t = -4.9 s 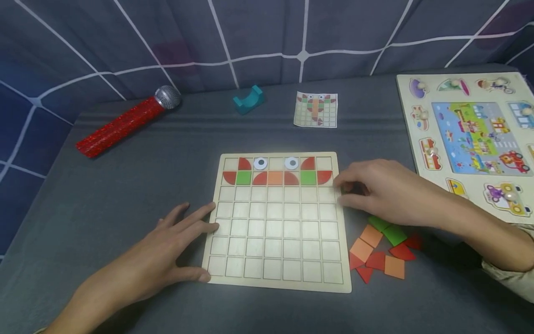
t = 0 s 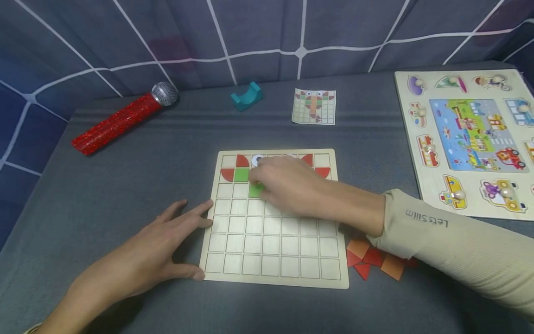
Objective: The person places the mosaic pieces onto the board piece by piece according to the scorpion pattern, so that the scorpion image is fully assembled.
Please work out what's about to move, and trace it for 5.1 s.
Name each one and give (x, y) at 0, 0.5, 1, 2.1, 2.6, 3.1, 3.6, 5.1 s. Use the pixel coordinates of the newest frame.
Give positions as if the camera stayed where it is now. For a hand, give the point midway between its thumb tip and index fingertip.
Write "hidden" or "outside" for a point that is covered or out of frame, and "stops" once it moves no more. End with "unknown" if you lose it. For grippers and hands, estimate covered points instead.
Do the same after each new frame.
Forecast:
orange square tile: hidden hidden hidden (368, 231) (369, 229) (357, 219) (294, 195) (272, 191)
right hand: (257, 192) (257, 193) (265, 193) (356, 235) (361, 234) (351, 227) (292, 199) (270, 195)

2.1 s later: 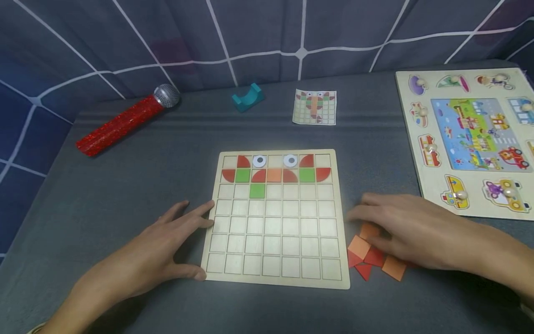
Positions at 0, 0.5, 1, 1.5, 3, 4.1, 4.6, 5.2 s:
orange square tile: (369, 231) (370, 229) (358, 219) (295, 195) (272, 191) stops
right hand: (357, 235) (362, 234) (352, 228) (292, 199) (270, 195) (333, 213) (376, 243) (384, 242)

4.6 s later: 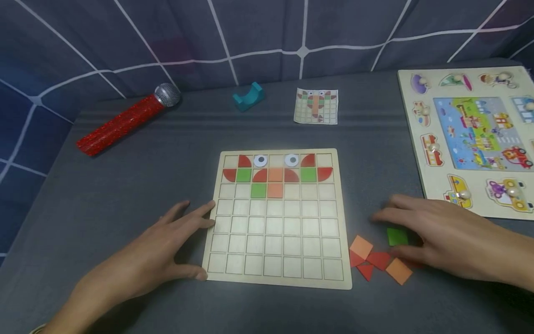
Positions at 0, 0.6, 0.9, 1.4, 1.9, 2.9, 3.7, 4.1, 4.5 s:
green square tile: (397, 237) (395, 236) (378, 229) (331, 210) (297, 194) (292, 191) stops
right hand: (378, 243) (386, 242) (375, 238) (330, 217) (297, 199) (292, 193) (297, 198) (312, 215) (347, 245)

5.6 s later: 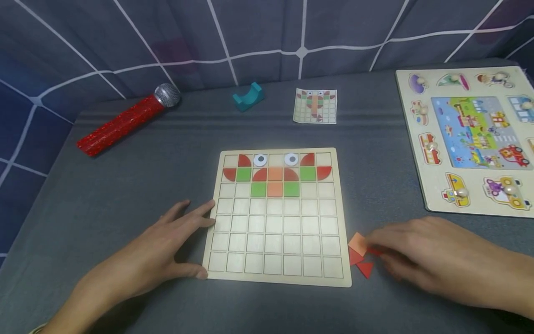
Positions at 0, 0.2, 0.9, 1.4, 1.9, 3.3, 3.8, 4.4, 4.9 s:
red quarter-circle tile: (375, 251) (375, 252) (348, 238) (326, 226) (280, 210) (258, 205) stops
right hand: (371, 257) (373, 256) (349, 248) (317, 234) (276, 211) (258, 210) (258, 208) (254, 212) (275, 213)

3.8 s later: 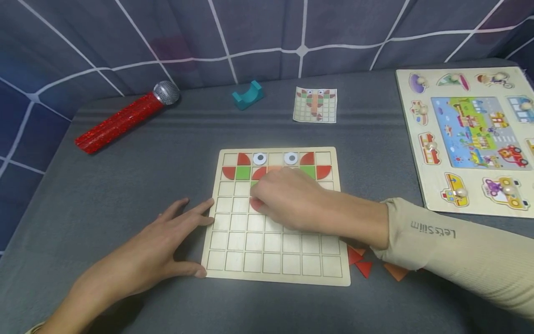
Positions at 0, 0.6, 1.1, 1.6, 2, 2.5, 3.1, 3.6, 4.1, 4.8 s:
orange square tile: (359, 250) (359, 250) (359, 250) (359, 250) (359, 250) (358, 243) (358, 238) (352, 234) (321, 220) (276, 206)
right hand: (258, 207) (254, 211) (274, 212) (326, 230) (348, 248) (347, 247) (351, 243) (348, 239) (320, 226) (283, 209)

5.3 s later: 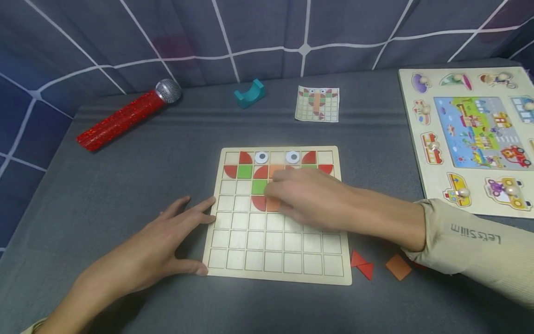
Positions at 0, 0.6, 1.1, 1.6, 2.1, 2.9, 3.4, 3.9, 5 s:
red quarter-circle tile: (419, 263) (419, 263) (419, 263) (419, 263) (413, 252) (412, 252) (400, 244) (381, 230) (305, 202)
right hand: (275, 208) (272, 208) (293, 208) (343, 227) (390, 249) (394, 253) (393, 245) (378, 237) (303, 209)

